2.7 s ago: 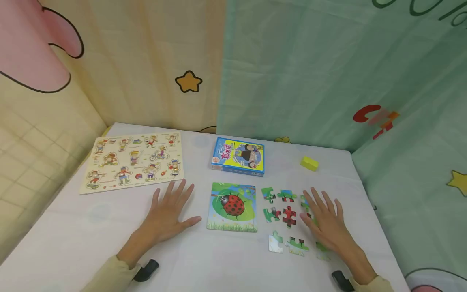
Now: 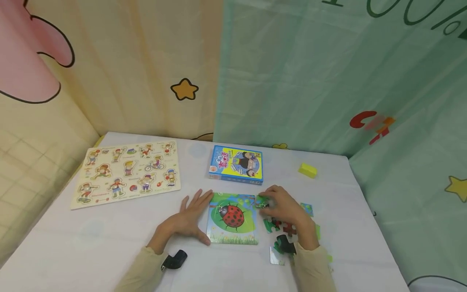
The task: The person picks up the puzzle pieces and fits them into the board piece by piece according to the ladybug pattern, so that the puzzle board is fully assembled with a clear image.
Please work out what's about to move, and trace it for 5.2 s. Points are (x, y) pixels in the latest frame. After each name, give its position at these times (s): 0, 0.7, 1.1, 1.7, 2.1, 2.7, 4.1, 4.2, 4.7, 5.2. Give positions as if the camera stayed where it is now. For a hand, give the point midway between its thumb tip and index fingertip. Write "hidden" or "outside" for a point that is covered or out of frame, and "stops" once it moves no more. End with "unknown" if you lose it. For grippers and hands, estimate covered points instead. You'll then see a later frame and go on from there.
green leaf corner puzzle piece: (262, 202) (237, 202) (227, 201) (219, 200) (218, 199) (218, 199) (219, 196) stops
right hand: (258, 205) (234, 208) (221, 208) (216, 208) (215, 208) (217, 207) (278, 204) stops

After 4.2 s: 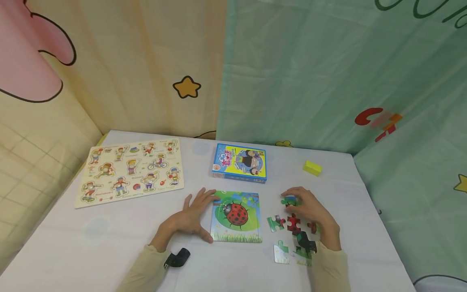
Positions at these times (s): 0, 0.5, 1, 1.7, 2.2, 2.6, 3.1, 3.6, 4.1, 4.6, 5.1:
blue and green edge puzzle piece: (290, 200) (291, 201) (290, 201) (276, 201) (259, 201) (252, 199) (244, 199) (240, 195) (240, 192) stops
right hand: (283, 204) (286, 204) (285, 203) (271, 202) (255, 202) (245, 204) (236, 204) (234, 199) (234, 196) (234, 197) (238, 200)

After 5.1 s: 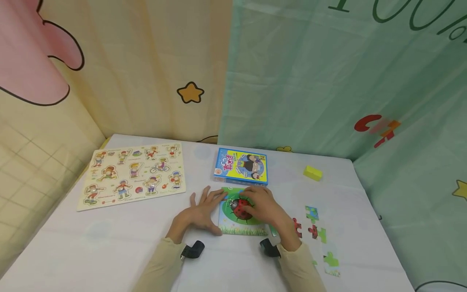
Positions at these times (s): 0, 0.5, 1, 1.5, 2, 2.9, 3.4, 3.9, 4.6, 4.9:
blue sky corner puzzle piece: (312, 213) (312, 213) (312, 213) (312, 213) (313, 213) (313, 213) (310, 209) (287, 203) (258, 199) (257, 198)
right hand: (239, 203) (260, 206) (283, 208) (296, 210) (310, 214) (309, 216) (306, 212) (283, 205) (252, 202) (252, 201)

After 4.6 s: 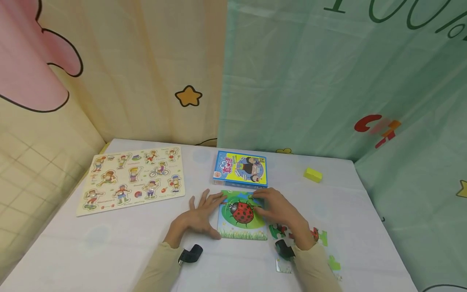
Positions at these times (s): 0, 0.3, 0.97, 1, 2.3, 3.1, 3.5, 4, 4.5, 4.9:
right hand: (252, 205) (251, 204) (252, 206) (252, 206) (249, 207) (252, 208) (247, 204) (249, 201) (262, 208) (273, 228)

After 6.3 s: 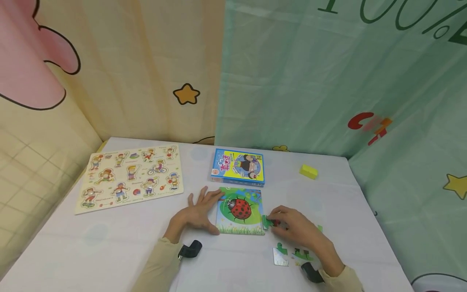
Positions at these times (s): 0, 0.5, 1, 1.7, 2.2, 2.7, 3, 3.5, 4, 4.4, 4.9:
ladybug head puzzle piece: (270, 222) (240, 212) (227, 209) stops
right hand: (268, 226) (240, 217) (226, 214) (224, 212) (223, 212) (226, 212) (226, 213) (227, 212) (251, 214) (274, 223) (289, 231)

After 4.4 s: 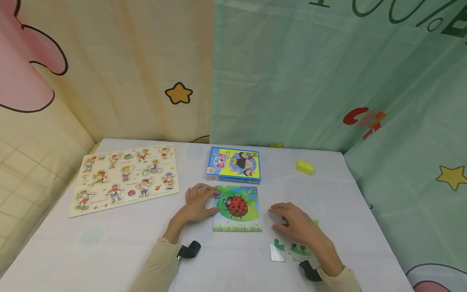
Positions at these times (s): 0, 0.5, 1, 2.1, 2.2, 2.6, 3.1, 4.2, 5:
red spotted puzzle piece: (286, 221) (290, 225) (289, 224) (247, 214) (244, 212) (236, 209) stops
right hand: (271, 220) (285, 228) (286, 227) (245, 218) (241, 216) (232, 213) stops

